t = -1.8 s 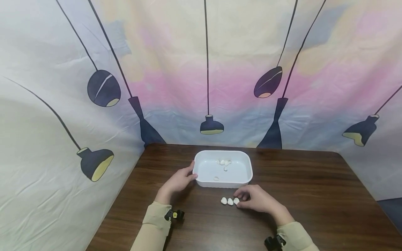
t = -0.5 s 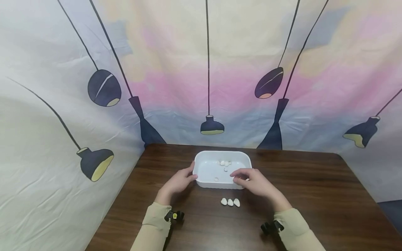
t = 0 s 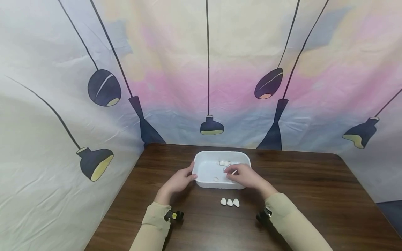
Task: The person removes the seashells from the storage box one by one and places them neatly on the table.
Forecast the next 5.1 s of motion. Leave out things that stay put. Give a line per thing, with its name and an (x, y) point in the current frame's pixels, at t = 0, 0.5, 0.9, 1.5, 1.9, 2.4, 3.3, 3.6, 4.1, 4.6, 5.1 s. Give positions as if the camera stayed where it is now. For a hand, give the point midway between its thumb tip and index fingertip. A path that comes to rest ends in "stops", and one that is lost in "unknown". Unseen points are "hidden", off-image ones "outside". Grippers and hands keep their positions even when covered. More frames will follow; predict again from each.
right hand: (221, 175) (222, 164) (223, 164) (224, 167) (225, 166) (224, 167) (221, 169) (220, 169) (221, 170) (222, 170) (227, 167)

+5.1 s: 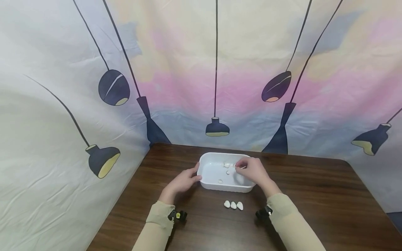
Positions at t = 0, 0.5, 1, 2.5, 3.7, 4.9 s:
small white seashell: (236, 167) (241, 175) (247, 195) (247, 207) stops
right hand: (232, 169) (236, 179) (244, 198) (243, 209) stops

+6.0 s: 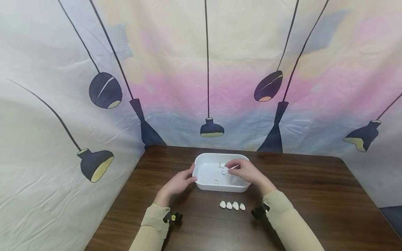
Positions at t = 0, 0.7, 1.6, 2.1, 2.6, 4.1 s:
right hand: (223, 170) (221, 167) (220, 169) (219, 170) (219, 171) (215, 173)

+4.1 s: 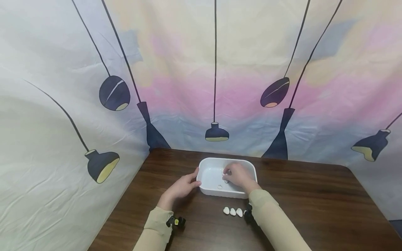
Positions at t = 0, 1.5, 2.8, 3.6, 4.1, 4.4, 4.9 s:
white oval seashell: (225, 175) (224, 171) (250, 197) (253, 213) stops
right hand: (219, 177) (217, 173) (245, 200) (248, 217) stops

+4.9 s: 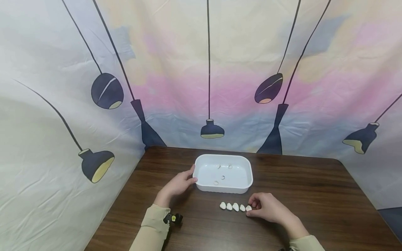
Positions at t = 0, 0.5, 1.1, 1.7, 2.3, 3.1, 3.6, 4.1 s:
right hand: (244, 211) (242, 201) (214, 178) (212, 181) stops

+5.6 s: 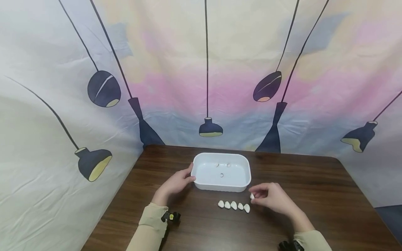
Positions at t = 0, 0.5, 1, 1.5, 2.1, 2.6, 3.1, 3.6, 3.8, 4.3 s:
small white seashell: (252, 197) (255, 208) (254, 208) (254, 209) (254, 209) (254, 209) hidden hidden hidden hidden
right hand: (246, 197) (249, 213) (248, 212) (248, 212) (248, 212) (246, 201) (221, 175) (216, 178) (216, 179) (217, 181)

